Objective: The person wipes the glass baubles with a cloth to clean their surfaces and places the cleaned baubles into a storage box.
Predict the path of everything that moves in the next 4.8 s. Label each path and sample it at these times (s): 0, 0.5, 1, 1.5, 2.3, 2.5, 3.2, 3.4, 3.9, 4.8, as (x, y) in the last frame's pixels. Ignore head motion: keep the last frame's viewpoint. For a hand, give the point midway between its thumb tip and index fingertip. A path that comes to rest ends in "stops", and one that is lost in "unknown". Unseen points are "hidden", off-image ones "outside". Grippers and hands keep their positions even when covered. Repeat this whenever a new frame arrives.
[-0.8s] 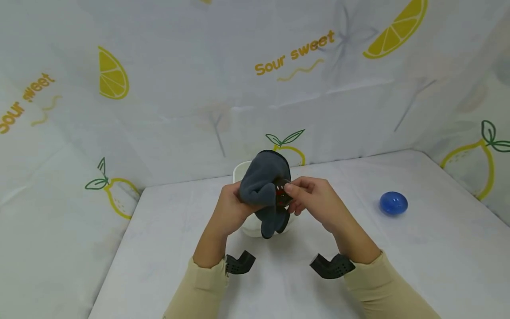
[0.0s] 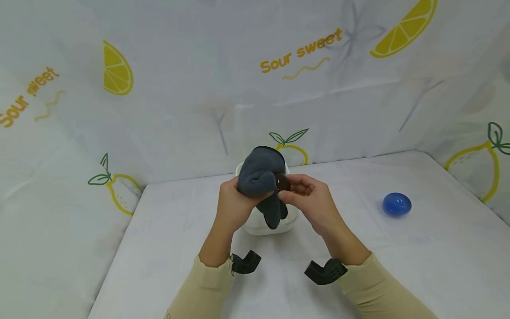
dark gray cleaning cloth: (262, 180) (255, 178) (245, 177) (205, 185) (220, 207) stops
red glass bauble: (282, 183) (276, 186) (280, 183) (283, 187) (265, 207) (259, 209) (249, 204) stops
left hand: (273, 188) (265, 181) (253, 185) (211, 192) (228, 213) stops
right hand: (288, 186) (284, 189) (288, 186) (288, 188) (269, 209) (261, 211) (256, 205) (256, 206) (276, 193) (402, 201)

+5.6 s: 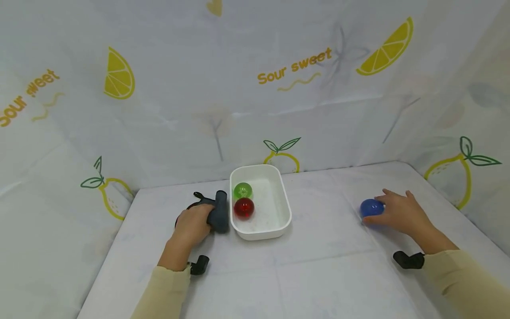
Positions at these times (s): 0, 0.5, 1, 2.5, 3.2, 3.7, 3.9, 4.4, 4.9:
dark gray cleaning cloth: (215, 211) (197, 186) (242, 186) (256, 199) (262, 193) (259, 193) (257, 191) (261, 194) (264, 194)
blue glass bauble: (372, 209) (335, 193) (298, 190) (275, 197) (275, 198) (275, 199) (275, 199) (282, 193) (283, 194)
left hand: (217, 219) (204, 197) (244, 189) (268, 191) (274, 195) (268, 188) (265, 187) (271, 193) (277, 196)
right hand: (376, 212) (339, 194) (299, 193) (281, 196) (284, 203) (280, 204) (281, 203) (291, 196) (291, 192)

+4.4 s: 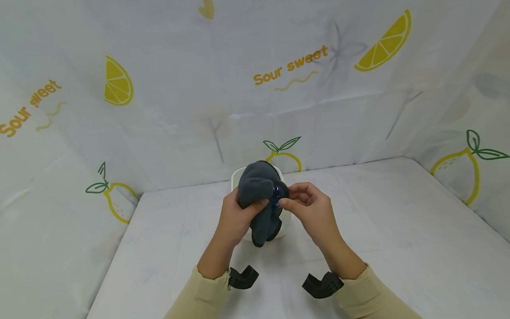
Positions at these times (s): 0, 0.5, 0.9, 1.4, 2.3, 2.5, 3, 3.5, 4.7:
left hand: (269, 194) (275, 197) (276, 198) (264, 189) (276, 198) (271, 194) (266, 193) (278, 204) (268, 191)

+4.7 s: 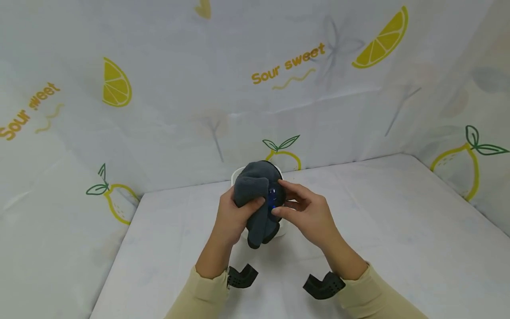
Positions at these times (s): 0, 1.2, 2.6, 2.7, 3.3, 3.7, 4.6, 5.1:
right hand: (282, 197) (286, 193) (285, 198) (286, 196) (288, 194) (283, 198) (286, 194) (290, 187)

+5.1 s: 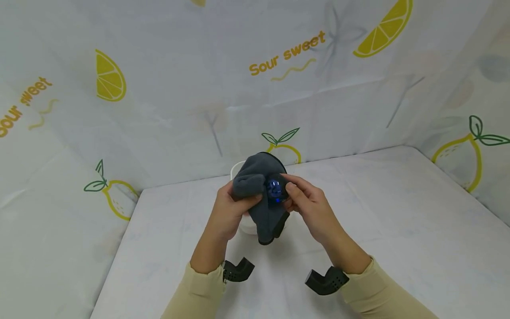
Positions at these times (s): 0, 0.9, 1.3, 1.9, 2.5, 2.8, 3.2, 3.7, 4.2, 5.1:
right hand: (290, 182) (281, 197) (286, 193) (284, 197) (286, 189) (286, 190) (282, 191) (280, 196) (285, 190) (280, 192)

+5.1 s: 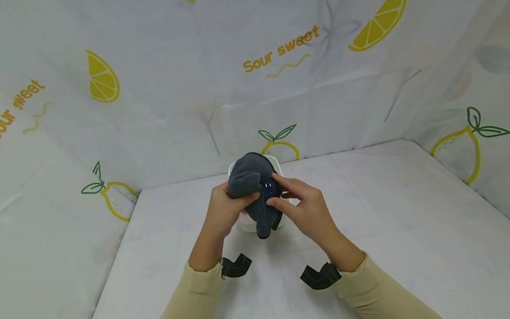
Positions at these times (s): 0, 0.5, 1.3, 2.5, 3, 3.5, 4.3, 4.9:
left hand: (260, 189) (259, 191) (257, 190) (259, 191) (268, 196) (265, 192) stops

